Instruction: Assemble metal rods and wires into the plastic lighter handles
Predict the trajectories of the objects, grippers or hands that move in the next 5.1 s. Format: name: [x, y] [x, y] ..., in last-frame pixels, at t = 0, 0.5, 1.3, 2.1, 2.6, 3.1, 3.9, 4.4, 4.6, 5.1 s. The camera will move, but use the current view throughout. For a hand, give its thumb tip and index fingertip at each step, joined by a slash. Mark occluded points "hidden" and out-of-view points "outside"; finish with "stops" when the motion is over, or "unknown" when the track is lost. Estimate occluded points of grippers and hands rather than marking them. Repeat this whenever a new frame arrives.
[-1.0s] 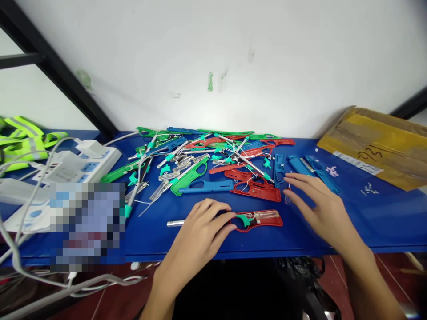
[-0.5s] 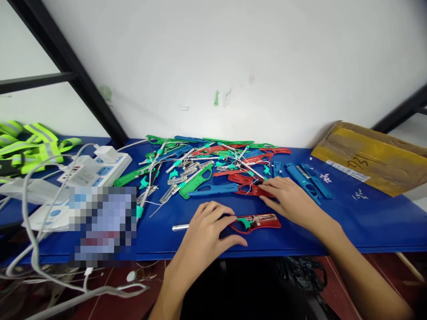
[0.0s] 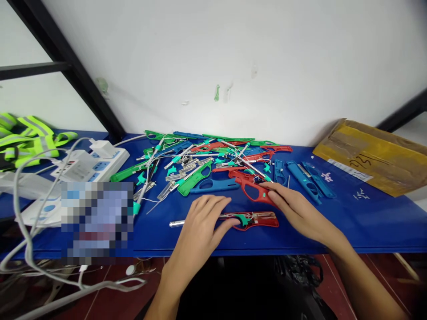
red handle cover half: [260, 192] [257, 213] [253, 221] [251, 214] [252, 216] stops
left hand: [236, 220]/[233, 200] [218, 205]/[227, 198] [213, 218]/[220, 213] [223, 212]/[224, 215] [223, 211]/[226, 212] [221, 213]/[229, 209] [227, 213]/[231, 207] [226, 215]/[232, 207] stops
right hand: [269, 196]/[258, 185] [263, 221]/[257, 203] [265, 234]/[256, 210] [260, 224]/[252, 209] [262, 227]/[254, 211] [266, 224]/[253, 209] [264, 220]/[257, 209] [262, 222]/[255, 209] [261, 220]/[254, 206] [262, 221]/[256, 209]

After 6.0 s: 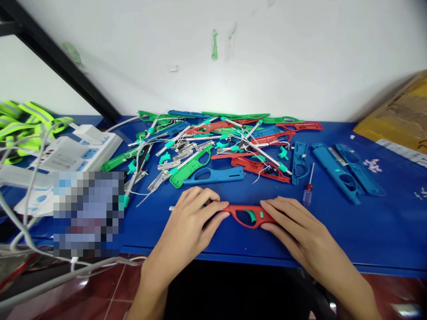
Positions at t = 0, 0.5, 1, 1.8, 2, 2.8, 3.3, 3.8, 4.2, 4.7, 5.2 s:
red lighter body with metal rod: [247, 217] [248, 217] [247, 217] [251, 221] [251, 219] [251, 227] [250, 229] [256, 229] [249, 231] [244, 219] [245, 224]
red handle cover half: [260, 215] [260, 213] [261, 216] [265, 219] [264, 217] [263, 229] [265, 232] [273, 229] [265, 233] [262, 222] [264, 231]
left hand: [227, 212]/[232, 206] [227, 212]/[232, 202] [226, 213]/[232, 204] [228, 206]/[234, 206] [228, 206]/[234, 207] [272, 279]/[259, 213] [268, 256]/[260, 213] [252, 232]/[265, 217] [246, 229]/[259, 223] [161, 244]/[162, 239] [223, 210]/[236, 205]
right hand: [269, 226]/[257, 206] [269, 223]/[259, 205] [271, 225]/[260, 206] [285, 241]/[265, 217] [282, 244]/[263, 224] [267, 259]/[270, 222] [278, 259]/[274, 226] [278, 237]/[270, 224] [274, 244]/[260, 228] [286, 242]/[275, 223] [289, 234]/[271, 228]

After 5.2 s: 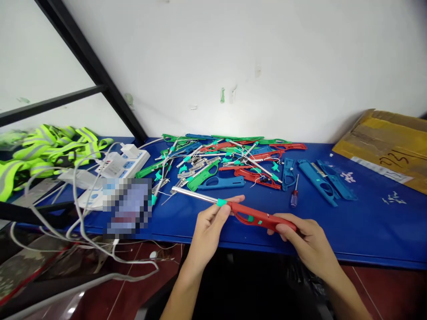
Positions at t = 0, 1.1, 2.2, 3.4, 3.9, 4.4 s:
red lighter body with metal rod: [245, 215] [244, 214] [222, 201] [218, 193] [216, 200] [194, 195]
left hand: [229, 201]/[238, 202] [224, 199]/[240, 196] [232, 202]/[232, 198] [228, 196]/[227, 192] [230, 201]/[221, 190] [205, 189]/[204, 186]
right hand: [276, 222]/[265, 222] [268, 226]/[260, 215] [376, 200]/[379, 198] unknown

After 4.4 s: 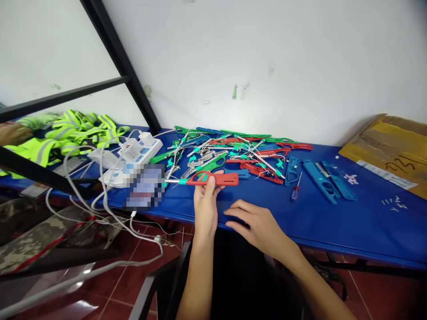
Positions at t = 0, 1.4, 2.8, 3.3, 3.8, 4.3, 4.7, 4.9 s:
red lighter body with metal rod: [204, 180] [213, 182] [220, 183] [218, 184] [218, 184] [221, 185] [244, 194] [246, 195]
left hand: [214, 175]/[213, 173] [224, 182]/[221, 176] [234, 187]/[226, 179] [232, 187]/[224, 179] [230, 188]/[226, 180] [234, 192]/[228, 180] [217, 183]/[184, 173] [214, 187]/[168, 184]
right hand: [229, 222]/[225, 215] [250, 197]/[242, 192] [252, 195]/[246, 197] [252, 195]/[248, 198] [248, 198]/[241, 190] [254, 194]/[246, 191] [278, 193]/[272, 192] [280, 198]/[274, 194]

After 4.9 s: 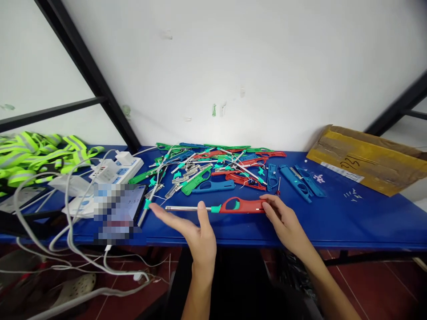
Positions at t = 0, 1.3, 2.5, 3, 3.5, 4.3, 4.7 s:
red lighter body with metal rod: [233, 206] [222, 216] stops
small screwdriver with purple and red handle: [279, 192] [285, 184] [263, 198] [266, 204] [266, 200] stops
left hand: [201, 203]/[151, 205] [246, 223]/[255, 209] stops
right hand: [263, 205]/[259, 201] [283, 192]/[283, 172] [266, 199]/[259, 188] [264, 200]/[262, 193] [267, 198]/[259, 185] stops

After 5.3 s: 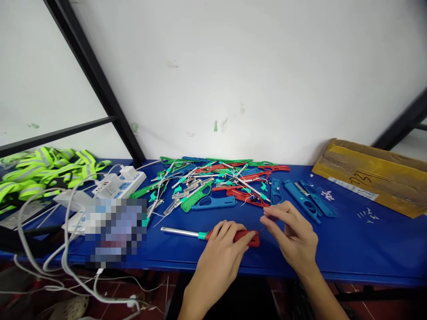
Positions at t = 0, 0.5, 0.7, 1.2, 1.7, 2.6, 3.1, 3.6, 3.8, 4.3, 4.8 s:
red lighter body with metal rod: [221, 236] [220, 236] [220, 236] [221, 237] [220, 236] [222, 238] [222, 239] [220, 234] [225, 220] [245, 220] [254, 229]
small screwdriver with purple and red handle: [268, 222] [265, 221] [266, 219] [267, 224] [265, 219] [260, 226] [303, 232] [303, 227] stops
left hand: [244, 245]/[258, 233] [244, 245]/[258, 233] [244, 245]/[258, 232] [246, 245]/[258, 233] [244, 245]/[258, 233] [249, 246]/[257, 234] [249, 245]/[256, 233] [222, 224]/[217, 202] [215, 223]/[212, 205] [227, 226]/[228, 225] [233, 227]/[235, 231]
right hand: [263, 220]/[262, 210] [267, 217]/[261, 204] [266, 218]/[261, 207] [263, 220]/[261, 211] [266, 217]/[258, 206] [263, 219]/[254, 209] [285, 201]/[289, 197] [233, 246]/[230, 230] [236, 232]/[225, 217] [247, 232]/[244, 217] [250, 244]/[249, 230]

